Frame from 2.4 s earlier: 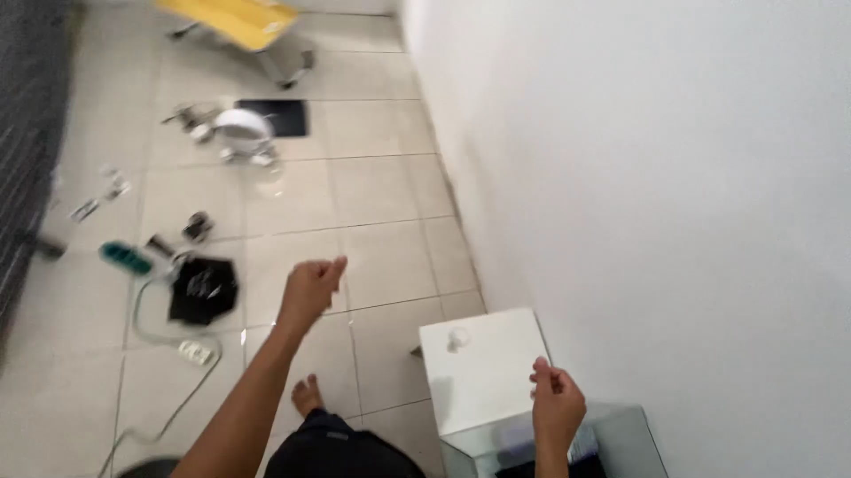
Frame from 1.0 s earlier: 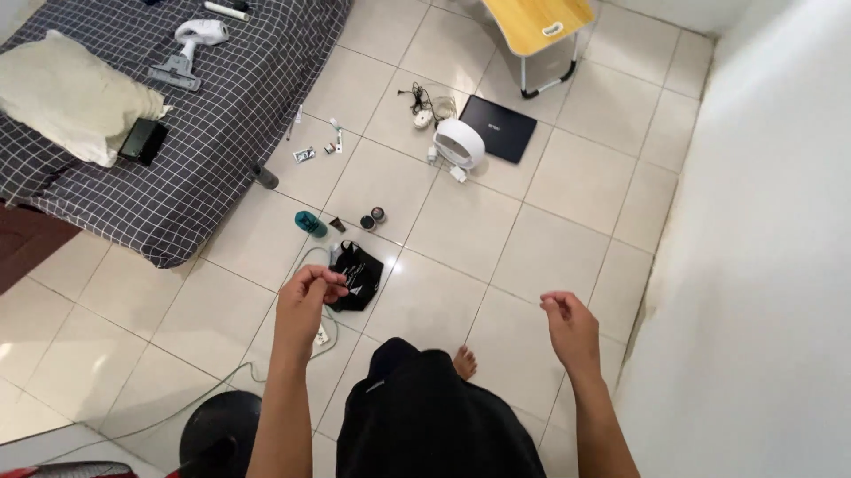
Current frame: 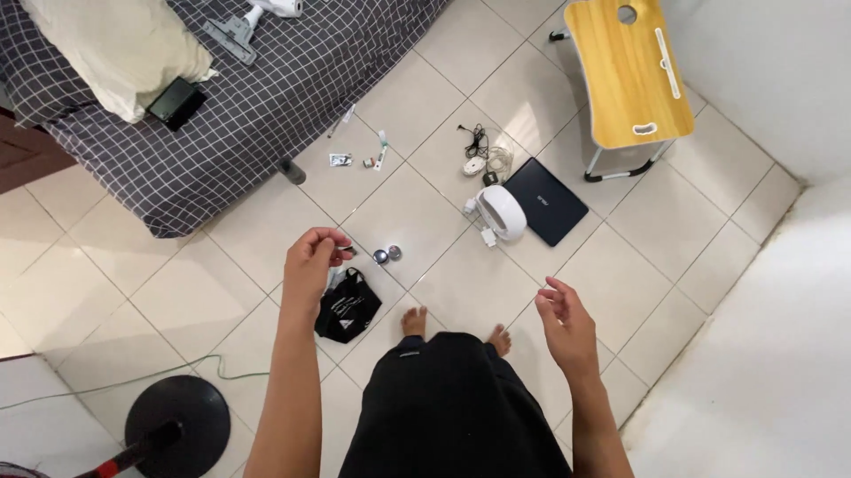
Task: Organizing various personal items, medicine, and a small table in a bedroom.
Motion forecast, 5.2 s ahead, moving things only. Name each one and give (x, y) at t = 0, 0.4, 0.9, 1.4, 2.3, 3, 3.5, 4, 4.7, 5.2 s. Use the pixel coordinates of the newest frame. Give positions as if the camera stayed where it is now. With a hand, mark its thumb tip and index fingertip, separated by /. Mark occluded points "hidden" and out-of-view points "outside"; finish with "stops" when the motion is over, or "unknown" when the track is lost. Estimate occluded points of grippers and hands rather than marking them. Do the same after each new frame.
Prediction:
black tote bag: (347, 307) (347, 307) (347, 307) (347, 307) (347, 307) (344, 315) (347, 324) (345, 325) (341, 321) (354, 306)
translucent oblong plastic case: (335, 276) (335, 276) (335, 276) (335, 276) (335, 276) (332, 291) (342, 303) (355, 307) (328, 296) (351, 302)
left hand: (329, 243)/(344, 240) (358, 254)/(370, 252) (323, 418)/(316, 401) (278, 426)/(290, 421) (345, 318)/(344, 316) (333, 308)/(331, 302) (350, 336)/(355, 337) (336, 326)/(328, 328) (322, 325)/(310, 308) (332, 332)/(333, 308)
right hand: (541, 298)/(548, 280) (608, 282)/(600, 277) (543, 248)/(539, 234) (483, 292)/(482, 300) (365, 290)/(362, 281) (343, 293)/(335, 279) (340, 313)/(344, 303) (354, 319)/(359, 306) (327, 310)/(324, 294) (360, 296)/(364, 292)

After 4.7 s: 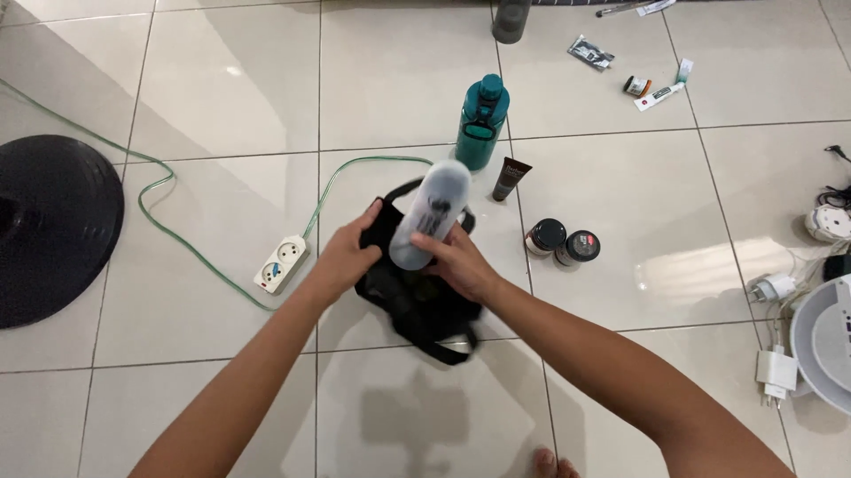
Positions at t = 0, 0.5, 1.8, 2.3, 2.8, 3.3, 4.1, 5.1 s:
black tote bag: (419, 281) (465, 274) (447, 295) (474, 290) (447, 206) (408, 275) (427, 289) (429, 281)
translucent oblong plastic case: (431, 212) (449, 266) hidden hidden hidden hidden hidden hidden
left hand: (374, 252)/(379, 202) (384, 286)/(431, 237) (424, 302)/(391, 309) (422, 233)/(453, 272) (356, 228)/(333, 189) (448, 206)/(431, 240) (426, 215)/(402, 222) (357, 240)/(359, 249)
right hand: (408, 234)/(422, 205) (475, 271)/(487, 271) (428, 248)/(453, 214) (455, 186)/(448, 168) (540, 133)/(527, 104) (434, 200)/(403, 174) (434, 240)/(432, 236) (496, 227)/(498, 229)

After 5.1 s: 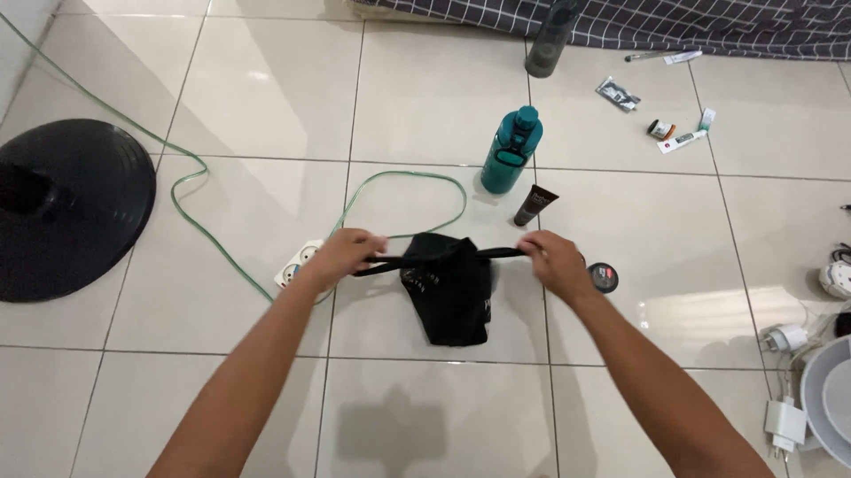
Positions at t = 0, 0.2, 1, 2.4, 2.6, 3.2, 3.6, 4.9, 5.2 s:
black tote bag: (448, 288) (450, 293) (456, 267) hidden hidden hidden hidden hidden hidden
left hand: (385, 240)/(385, 250) (392, 250)/(386, 253) (450, 252)/(445, 239) unknown
right hand: (519, 242)/(519, 245) (522, 243)/(521, 250) (461, 228)/(476, 232) unknown

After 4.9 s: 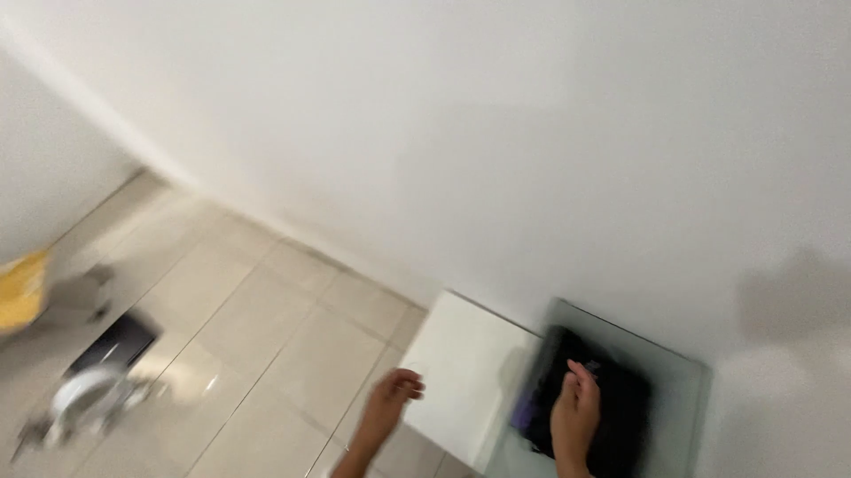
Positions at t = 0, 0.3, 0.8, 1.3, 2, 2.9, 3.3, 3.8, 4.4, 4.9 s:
left hand: (409, 386)/(418, 380) (177, 457)/(186, 447) outside outside outside outside outside outside (97, 440)/(104, 468) (100, 404)/(102, 407)
right hand: (572, 376)/(570, 362) (416, 381)/(413, 376) (193, 384)/(207, 378) (171, 279)/(180, 284) outside (76, 112)/(84, 117) outside outside (66, 415)/(65, 416) (73, 399)/(74, 401)

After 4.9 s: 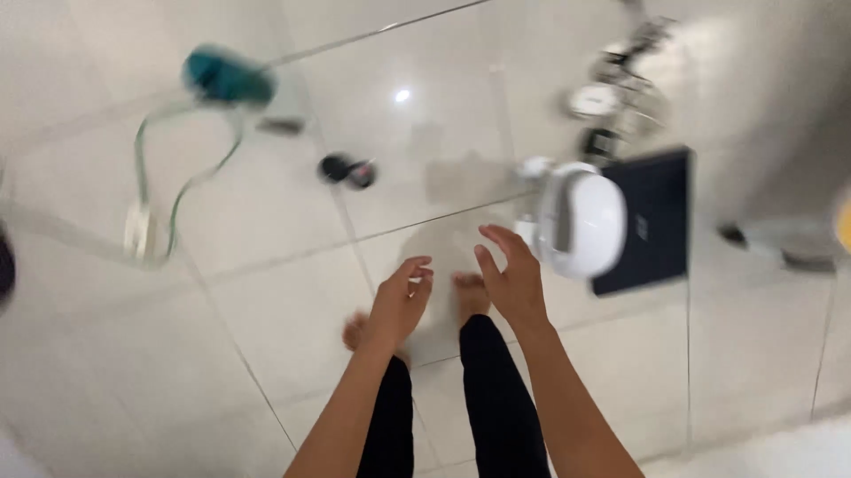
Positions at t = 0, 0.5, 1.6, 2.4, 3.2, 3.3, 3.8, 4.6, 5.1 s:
left hand: (429, 278)/(431, 261) (580, 231)/(557, 217) unknown
right hand: (477, 245)/(481, 229) (603, 291)/(665, 275) unknown

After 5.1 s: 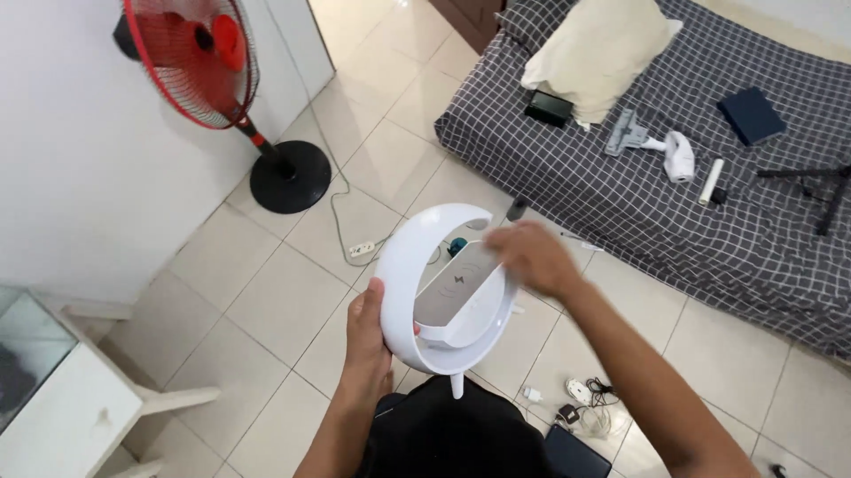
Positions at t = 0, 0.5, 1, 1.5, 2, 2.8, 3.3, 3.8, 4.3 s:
white ring-shaped charger lamp: (447, 289) (433, 274) (440, 309) (411, 289) (289, 288) (37, 272) outside outside outside
left hand: (375, 281)/(402, 293) (375, 275)/(387, 307) (389, 289)/(370, 324) (335, 277)/(370, 315) (215, 300)/(242, 321) outside outside outside outside
right hand: (502, 247)/(483, 250) (385, 352)/(367, 313) (517, 250)/(507, 263) (578, 237)/(526, 215) (323, 226)/(321, 231) (74, 218)/(85, 215) outside outside outside

